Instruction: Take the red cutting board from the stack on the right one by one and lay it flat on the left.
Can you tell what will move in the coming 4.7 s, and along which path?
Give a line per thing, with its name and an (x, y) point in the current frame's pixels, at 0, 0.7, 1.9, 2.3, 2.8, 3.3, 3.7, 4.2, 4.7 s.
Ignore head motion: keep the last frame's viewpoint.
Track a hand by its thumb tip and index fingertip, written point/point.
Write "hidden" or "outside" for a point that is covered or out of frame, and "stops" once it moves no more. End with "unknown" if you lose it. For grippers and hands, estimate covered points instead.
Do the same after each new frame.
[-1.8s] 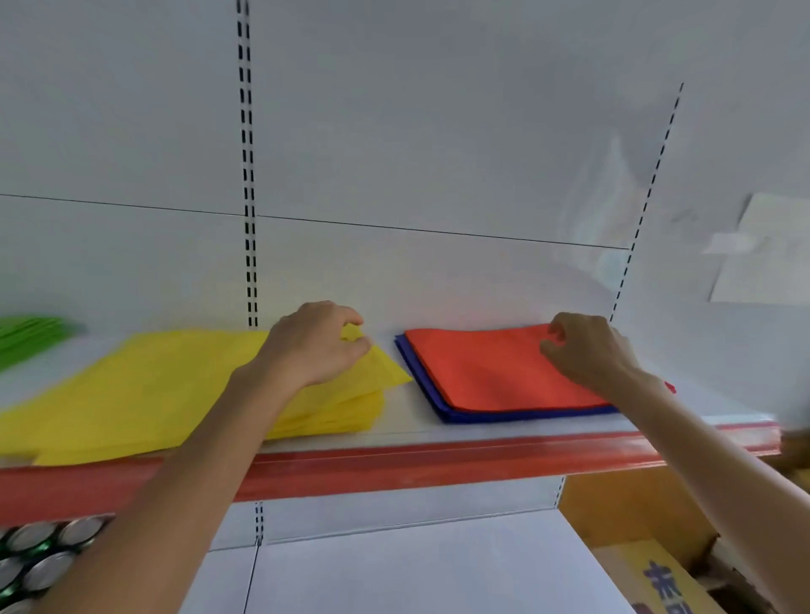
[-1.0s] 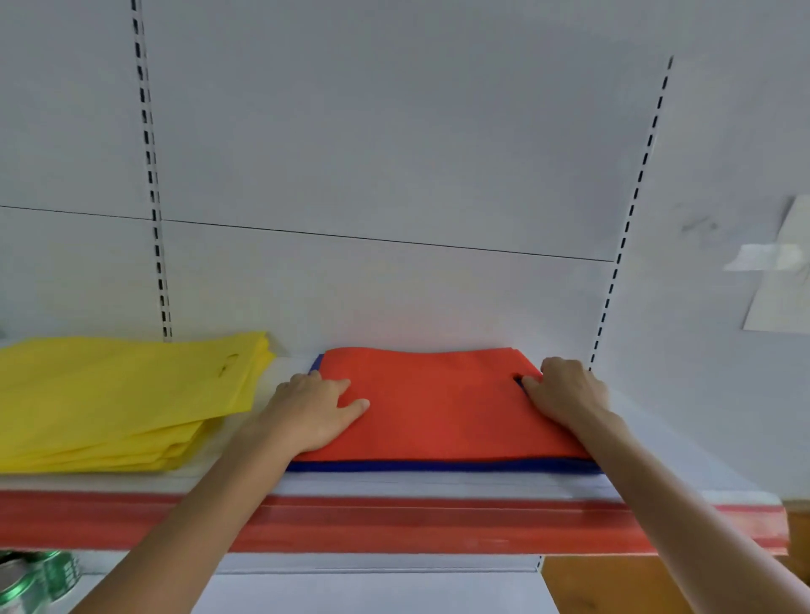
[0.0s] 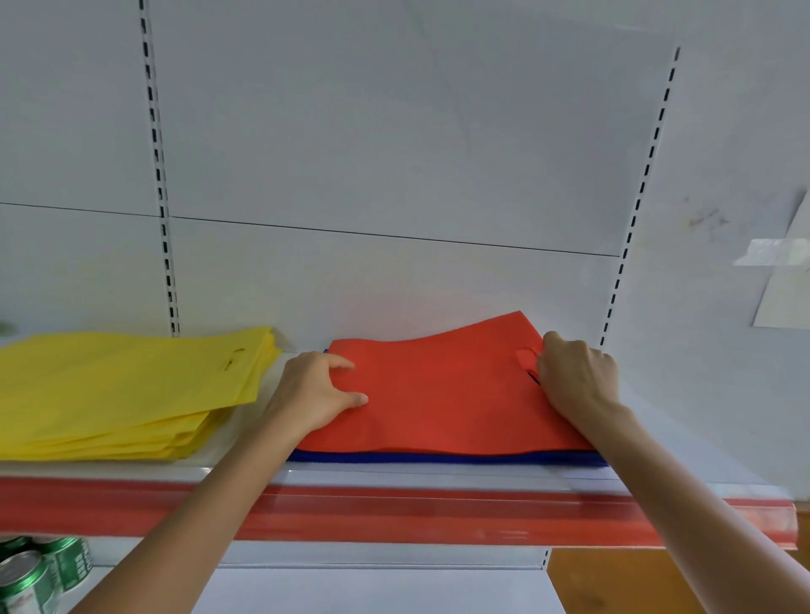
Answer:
red non-woven bag: (437, 392) (404, 351) (17, 339) outside outside outside outside outside outside
left hand: (365, 394)/(351, 357) (274, 302)/(279, 290) outside outside outside outside outside outside outside
right hand: (556, 352)/(560, 361) (492, 311)/(503, 301) outside outside outside outside outside outside outside

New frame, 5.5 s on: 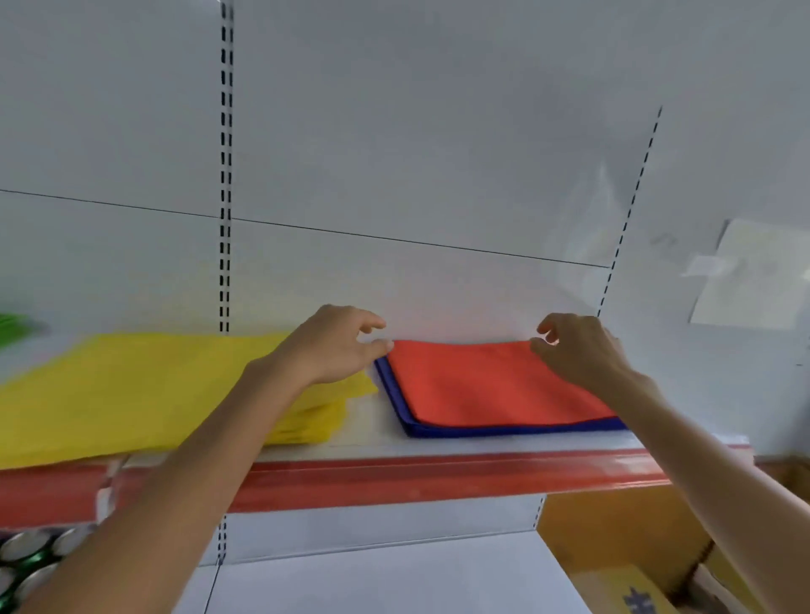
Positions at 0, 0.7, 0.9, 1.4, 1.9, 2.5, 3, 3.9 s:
red non-woven bag: (496, 382) (496, 382) (489, 379) (487, 381) (497, 381) (380, 331) (175, 326) outside
left hand: (394, 341)/(388, 321) (472, 376)/(448, 355) (466, 374)/(446, 357) (468, 380)/(443, 366) (462, 362)/(445, 348) (260, 305)/(252, 283) outside outside
right hand: (534, 335)/(538, 323) (586, 357)/(605, 367) (583, 361)/(609, 376) (579, 357)/(595, 352) (588, 347)/(608, 338) (463, 304)/(471, 282) (210, 287)/(244, 287) outside

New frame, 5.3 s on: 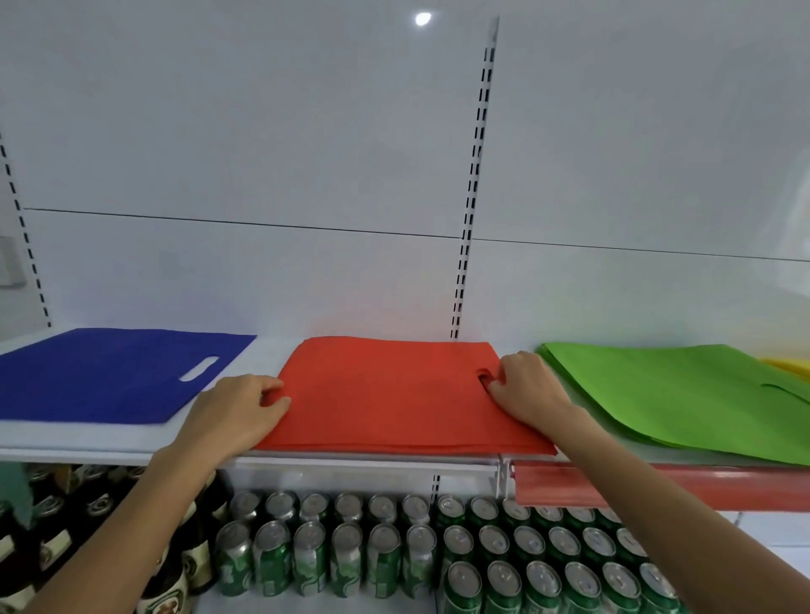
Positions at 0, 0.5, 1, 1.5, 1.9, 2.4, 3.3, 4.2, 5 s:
red non-woven bag: (395, 394) (374, 377) stops
left hand: (289, 390)/(285, 372) (417, 351)/(409, 336) (717, 369)/(689, 346) outside outside outside outside outside outside
right hand: (489, 369)/(506, 377) (602, 339)/(606, 324) outside outside outside outside outside outside outside

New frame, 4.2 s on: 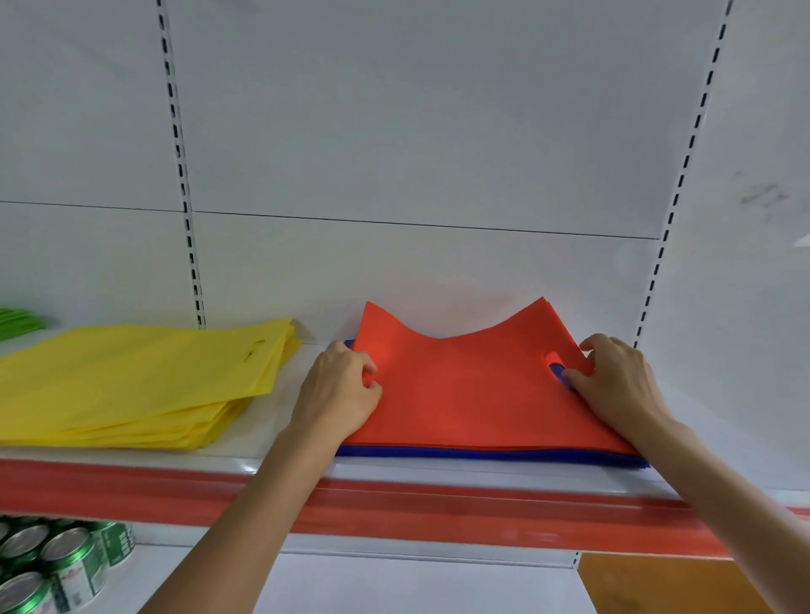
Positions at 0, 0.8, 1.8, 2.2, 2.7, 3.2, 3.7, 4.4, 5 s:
red non-woven bag: (466, 390) (465, 392) (162, 353) (58, 329) outside outside outside outside outside
left hand: (373, 369)/(375, 355) (382, 368)/(375, 351) outside outside outside outside outside outside outside
right hand: (566, 365)/(583, 348) (560, 360)/(576, 338) (162, 301)/(210, 301) (9, 272)/(49, 264) outside outside outside outside outside

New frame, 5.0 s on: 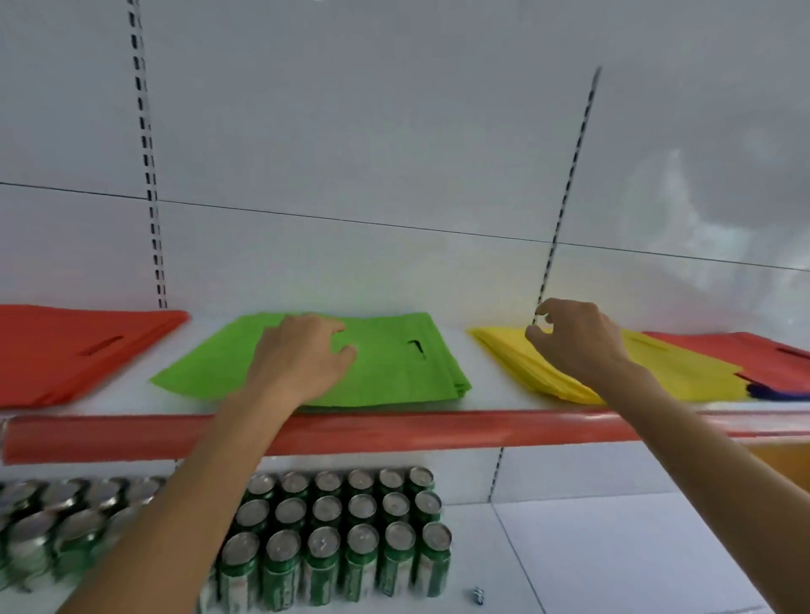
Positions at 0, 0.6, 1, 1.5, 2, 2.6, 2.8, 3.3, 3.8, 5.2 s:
red non-woven bag: (740, 358) (740, 358) (740, 358) (740, 358) (760, 363) (744, 362) (745, 366) (696, 324) (560, 328) (224, 316)
left hand: (355, 341)/(343, 317) (624, 328)/(599, 309) (736, 324)/(707, 312) (756, 349)/(720, 341) (745, 355)/(710, 350) (734, 356)/(731, 344) (746, 360)/(736, 348) (717, 312)/(696, 301) (552, 310)/(537, 298) outside
right hand: (529, 320)/(534, 302) (693, 323)/(690, 309) (793, 322)/(786, 308) outside outside outside outside (807, 304)/(797, 300) (684, 306)/(677, 293) (214, 269)/(245, 262)

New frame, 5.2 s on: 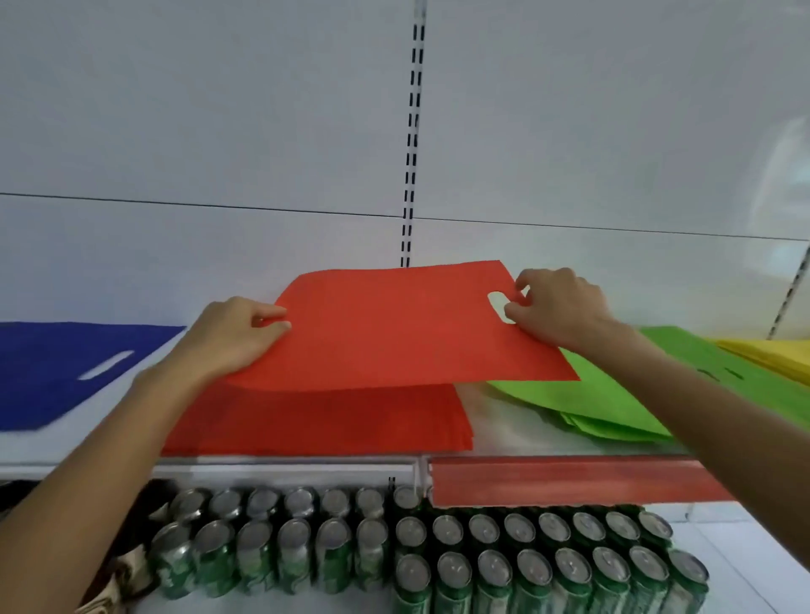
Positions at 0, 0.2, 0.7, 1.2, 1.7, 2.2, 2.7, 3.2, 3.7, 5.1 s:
red non-woven bag: (395, 327) (351, 355) (350, 386) (240, 364) (240, 364) hidden hidden hidden hidden hidden
left hand: (289, 318)/(288, 304) (208, 336)/(211, 322) (186, 367)/(186, 344) (457, 370)/(443, 344) (572, 342)/(570, 308) outside outside outside outside outside
right hand: (501, 294)/(517, 284) (425, 319)/(445, 311) (398, 354)/(417, 351) (596, 344)/(601, 322) outside outside outside outside outside outside

